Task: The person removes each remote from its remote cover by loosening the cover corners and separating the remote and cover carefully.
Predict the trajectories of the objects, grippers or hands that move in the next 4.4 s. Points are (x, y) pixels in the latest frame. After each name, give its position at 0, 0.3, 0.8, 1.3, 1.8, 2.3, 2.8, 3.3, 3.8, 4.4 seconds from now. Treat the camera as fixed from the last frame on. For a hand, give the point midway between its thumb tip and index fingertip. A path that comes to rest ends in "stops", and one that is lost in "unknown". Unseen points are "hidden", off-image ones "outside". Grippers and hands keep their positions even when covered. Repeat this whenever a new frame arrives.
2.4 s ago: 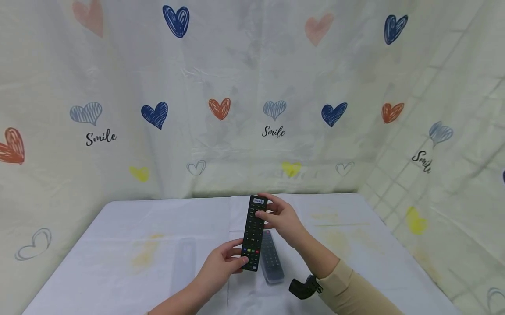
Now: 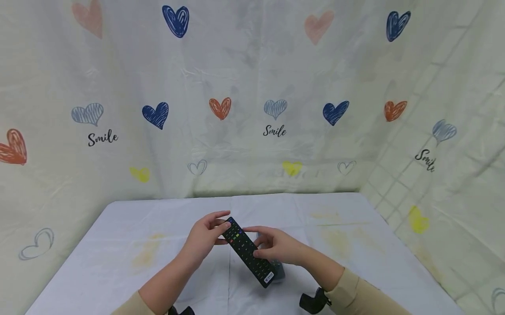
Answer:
black remote with white label: (248, 252) (246, 240) (242, 237) (233, 251) (229, 260) (230, 263) stops
black remote control: (276, 267) (276, 267) (276, 267) (276, 267) (276, 267) (276, 267) (276, 267) (276, 267) (271, 226) (264, 203)
translucent silicone remote cover: (278, 270) (278, 270) (278, 270) (278, 270) (278, 270) (278, 270) (278, 270) (278, 270) (271, 240) (266, 221)
left hand: (237, 218) (236, 213) (238, 217) (232, 233) (229, 251) (232, 250) (248, 240) (265, 249) (270, 250) (266, 230)
right hand: (254, 242) (256, 229) (253, 225) (244, 239) (239, 249) (243, 251) (265, 238) (286, 241) (281, 248) (279, 230)

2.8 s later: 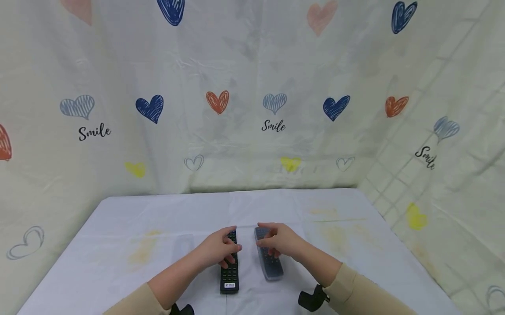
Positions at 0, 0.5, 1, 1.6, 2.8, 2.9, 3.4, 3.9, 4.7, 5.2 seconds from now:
black remote control: (268, 254) (268, 254) (270, 251) (266, 233) (270, 229) (271, 231) (270, 234) (268, 236) stops
translucent silicone remote cover: (269, 255) (269, 255) (271, 249) (267, 232) (272, 228) (274, 229) (272, 233) (271, 235) stops
left hand: (246, 238) (263, 247) (268, 247) (264, 228) (267, 224) (268, 225) (266, 212) (267, 211) (269, 218) (266, 225)
right hand: (263, 235) (284, 238) (280, 245) (277, 227) (281, 209) (282, 208) (278, 211) (276, 213) (274, 217) (276, 221)

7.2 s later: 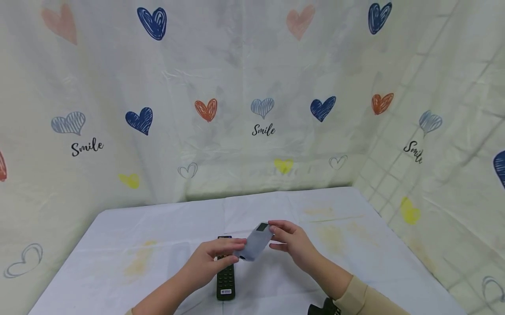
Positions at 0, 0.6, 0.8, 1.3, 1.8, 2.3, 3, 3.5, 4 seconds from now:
black remote control: (254, 242) (255, 245) (255, 246) (256, 251) (252, 252) (252, 249) (253, 251) stops
translucent silicone remote cover: (254, 242) (255, 245) (255, 246) (256, 251) (253, 254) (252, 252) (253, 253) stops
left hand: (249, 253) (251, 265) (252, 266) (251, 238) (256, 225) (256, 226) (256, 226) (254, 228) (254, 232)
right hand: (275, 227) (274, 222) (273, 222) (267, 223) (259, 225) (259, 226) (260, 230) (261, 236) (262, 238)

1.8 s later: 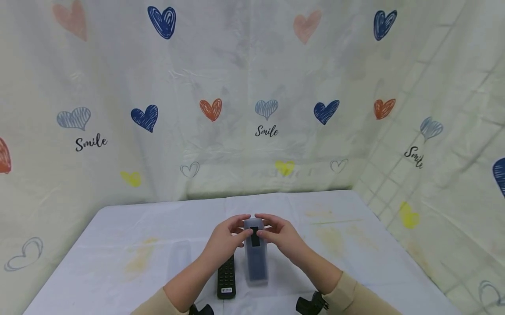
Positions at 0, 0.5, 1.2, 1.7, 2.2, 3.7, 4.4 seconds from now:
left hand: (259, 225) (259, 225) (259, 226) (257, 228) (257, 231) (265, 235) (268, 237)
right hand: (262, 225) (262, 226) (263, 230) (263, 235) (264, 237) (269, 231) (272, 229)

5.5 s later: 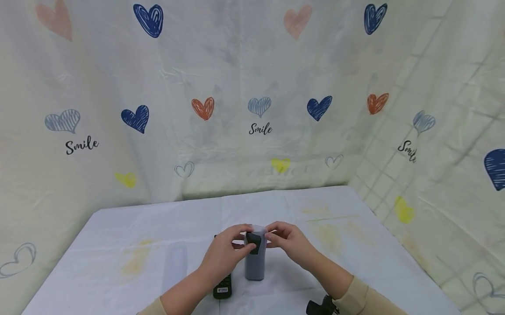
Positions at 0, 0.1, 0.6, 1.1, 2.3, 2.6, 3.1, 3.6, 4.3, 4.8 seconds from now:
left hand: (262, 239) (262, 239) (265, 242) (263, 240) (255, 248) (254, 255) (255, 253) (256, 257) (258, 236) (259, 235)
right hand: (270, 236) (270, 236) (270, 234) (272, 235) (270, 246) (269, 251) (269, 249) (270, 254) (269, 249) (267, 234)

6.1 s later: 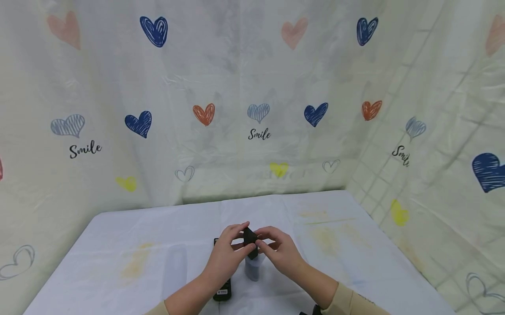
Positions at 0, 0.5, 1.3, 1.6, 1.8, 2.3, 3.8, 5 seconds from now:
black remote control: (252, 252) (247, 251) (245, 248) (247, 247) (249, 247) (251, 248) (268, 223) (270, 220)
translucent silicone remote cover: (252, 267) (250, 264) (245, 259) (246, 258) (249, 259) (251, 262) (262, 237) (262, 232)
left hand: (259, 233) (257, 234) (249, 235) (250, 231) (251, 228) (253, 226) (258, 242) (256, 242)
right hand: (262, 239) (257, 241) (255, 233) (255, 232) (256, 230) (259, 229) (281, 203) (288, 200)

